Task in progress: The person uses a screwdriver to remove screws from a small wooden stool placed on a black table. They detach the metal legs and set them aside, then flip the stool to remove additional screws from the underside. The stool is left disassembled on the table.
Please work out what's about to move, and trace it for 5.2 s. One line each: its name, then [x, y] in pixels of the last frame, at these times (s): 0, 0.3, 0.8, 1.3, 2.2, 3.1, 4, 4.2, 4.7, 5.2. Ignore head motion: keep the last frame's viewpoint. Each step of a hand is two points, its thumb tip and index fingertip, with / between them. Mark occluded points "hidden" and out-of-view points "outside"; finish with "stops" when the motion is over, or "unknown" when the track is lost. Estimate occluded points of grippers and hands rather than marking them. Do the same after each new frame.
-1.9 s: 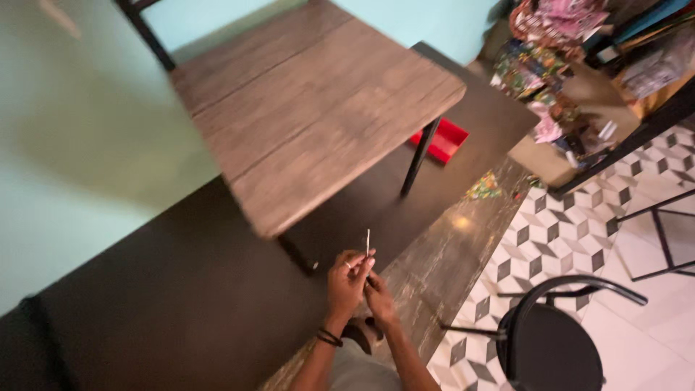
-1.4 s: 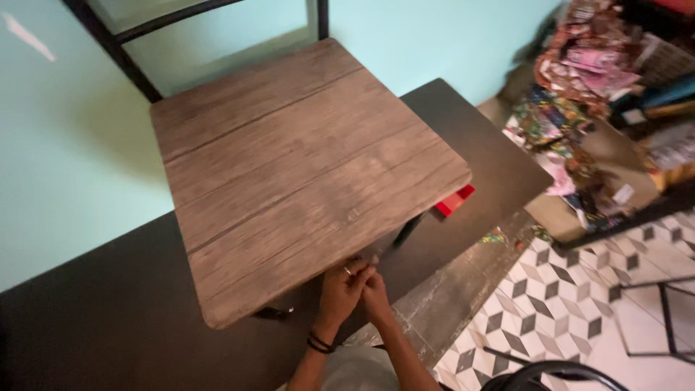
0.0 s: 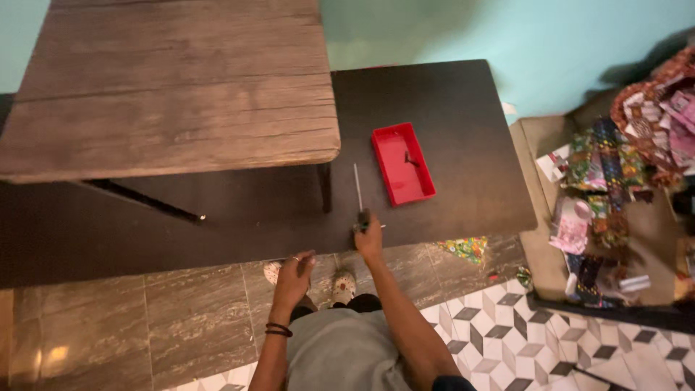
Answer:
wooden-seat chair with black metal frame: [185, 81] [185, 81] [211, 76] [236, 64] [253, 81] [164, 170] [159, 169] [161, 154] [164, 133] [126, 125]
left hand: [313, 259]/[312, 252] [301, 262]/[300, 256] [226, 242]/[228, 238] [158, 175]/[130, 180] [150, 196]/[157, 212] [219, 276]/[225, 290] [249, 251]/[251, 261] [239, 234]/[253, 242] [236, 231]/[242, 232] [238, 235]/[239, 231]
right hand: [355, 220]/[364, 205] [326, 218]/[347, 187] [314, 180]/[321, 180] [339, 171]/[343, 176] [360, 197]/[366, 200] [279, 232]/[310, 252] [173, 250]/[215, 232] [158, 236]/[203, 213] [162, 208]/[202, 186] [139, 196]/[147, 171]

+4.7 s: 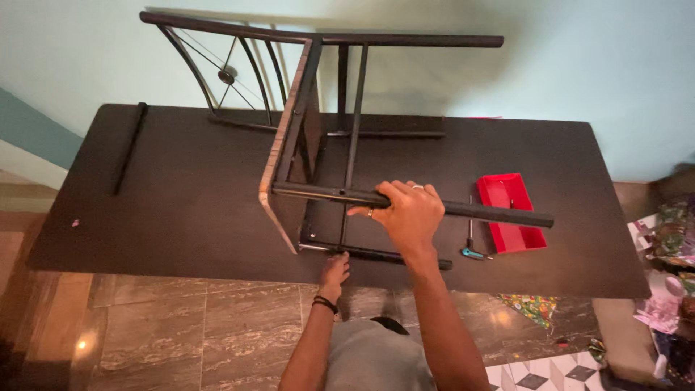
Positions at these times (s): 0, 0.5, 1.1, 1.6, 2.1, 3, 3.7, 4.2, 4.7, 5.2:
wooden-seat chair with black metal frame: [299, 147] [288, 137] [273, 145] stops
teal and black T-handle screwdriver: [470, 243] [470, 243] [467, 237] [461, 225] [384, 250] [234, 99] [238, 54] stops
left hand: [351, 243]/[350, 245] [352, 248]/[349, 244] [414, 255]/[408, 251] [430, 258]/[420, 236] [391, 255]/[372, 235] [212, 105]/[202, 94] [250, 63]/[242, 53] [252, 61]/[240, 55] [252, 58]/[244, 50] [252, 64]/[240, 56]
right hand: [350, 212]/[384, 198] [350, 199]/[364, 178] [459, 256]/[467, 235] [452, 240]/[453, 226] [390, 246]/[381, 233] [268, 88]/[258, 66] [263, 60]/[255, 52] [262, 67]/[252, 53] [265, 64]/[254, 48] [263, 72]/[248, 50]

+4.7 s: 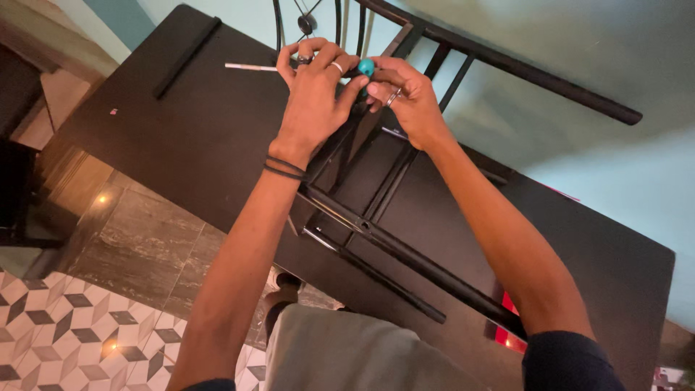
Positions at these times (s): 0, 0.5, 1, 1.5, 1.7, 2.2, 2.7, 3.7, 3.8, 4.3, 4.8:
teal and black T-handle screwdriver: [351, 71] [347, 75] [343, 80] [345, 79] [358, 65] [387, 85] [387, 83] [391, 88] [394, 88] [391, 97] [386, 92]
left hand: [362, 80]/[357, 66] [359, 88]/[350, 74] [371, 72]/[345, 73] [359, 82]/[345, 72] [355, 85]/[351, 64] [373, 99]/[373, 81] [361, 97]/[370, 68] [403, 71]/[381, 94] [407, 75]/[385, 94] [403, 107]/[404, 95] [402, 94]/[404, 81]
right hand: [372, 86]/[369, 62] [366, 95]/[361, 64] [363, 99]/[366, 89] [377, 91]/[369, 82] [386, 71]/[376, 67] [398, 61]/[384, 60] [389, 74]/[387, 66] [492, 74]/[442, 45] [490, 74]/[442, 45] [485, 75]/[440, 47] [478, 68]/[429, 49]

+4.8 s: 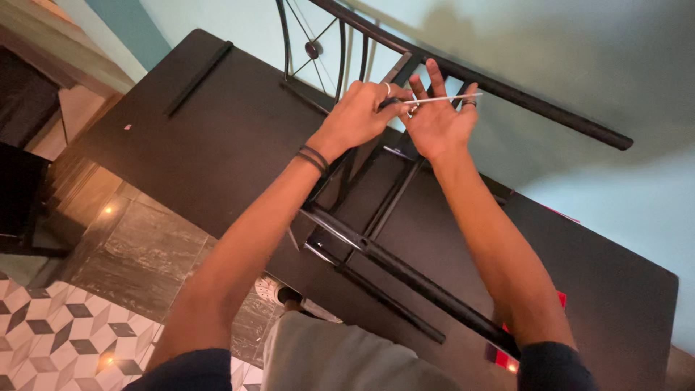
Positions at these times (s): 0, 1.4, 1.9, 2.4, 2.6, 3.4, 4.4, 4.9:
teal and black T-handle screwdriver: [392, 103] [372, 90] [377, 95] [355, 101] [359, 103] [363, 118] [371, 91] [365, 110]
left hand: [408, 106]/[410, 93] [368, 110]/[381, 85] [376, 126]/[385, 107] [379, 125]/[359, 98] [382, 118]/[347, 111] [366, 110]/[388, 94] [387, 106]/[367, 92] [369, 99]/[370, 85]
right hand: [479, 83]/[432, 64] [421, 78]/[378, 76] [425, 83]/[380, 93] [413, 86]/[377, 96] [387, 120]/[373, 99] [370, 124]/[370, 111] [367, 130]/[366, 118] [369, 121]/[360, 114]

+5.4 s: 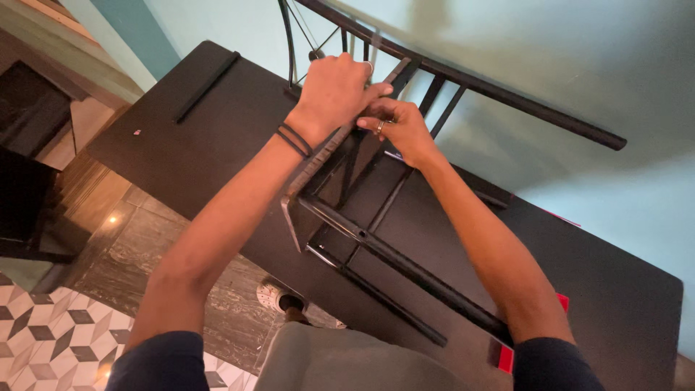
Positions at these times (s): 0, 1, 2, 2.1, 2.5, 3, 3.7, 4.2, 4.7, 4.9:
teal and black T-handle screwdriver: [367, 85] [382, 109] [363, 114] [359, 117] [378, 118] [374, 88] [370, 96] [386, 108] [376, 91] [361, 102]
left hand: [390, 88]/[363, 77] [363, 97]/[370, 90] [381, 95]/[363, 87] [375, 95]/[374, 88] [378, 101]/[377, 92] [381, 99]/[378, 79] [384, 104]/[368, 90] [375, 102]/[366, 90] [383, 100]/[368, 81] [367, 97]/[363, 84]
right hand: [360, 123]/[363, 118] [367, 123]/[369, 109] [364, 125]/[364, 123] [365, 127]/[361, 115] [368, 128]/[369, 105] [368, 124]/[366, 116] [365, 126]/[364, 114] [366, 122]/[371, 108] [373, 128]/[369, 113] [366, 123]/[358, 112]

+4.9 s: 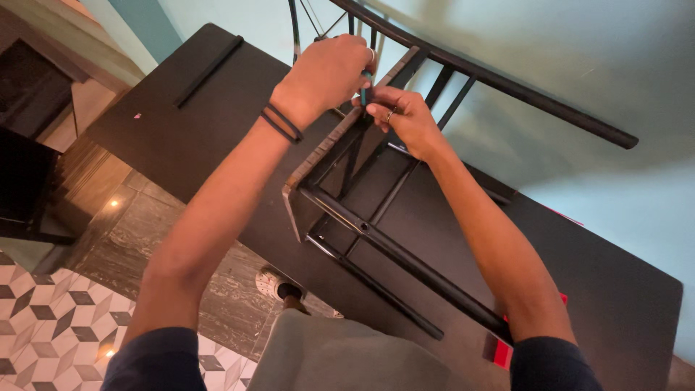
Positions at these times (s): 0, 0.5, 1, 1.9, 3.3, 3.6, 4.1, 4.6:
teal and black T-handle screwdriver: [364, 89] [386, 102] [385, 75] [372, 94] [376, 99] [374, 79] [361, 94] [380, 95]
left hand: [370, 83]/[365, 70] [382, 87]/[377, 67] [379, 84]/[372, 64] [384, 84]/[362, 73] [381, 77]/[351, 74] [369, 79]/[360, 65] [370, 76]/[365, 62] [369, 82]/[373, 76]

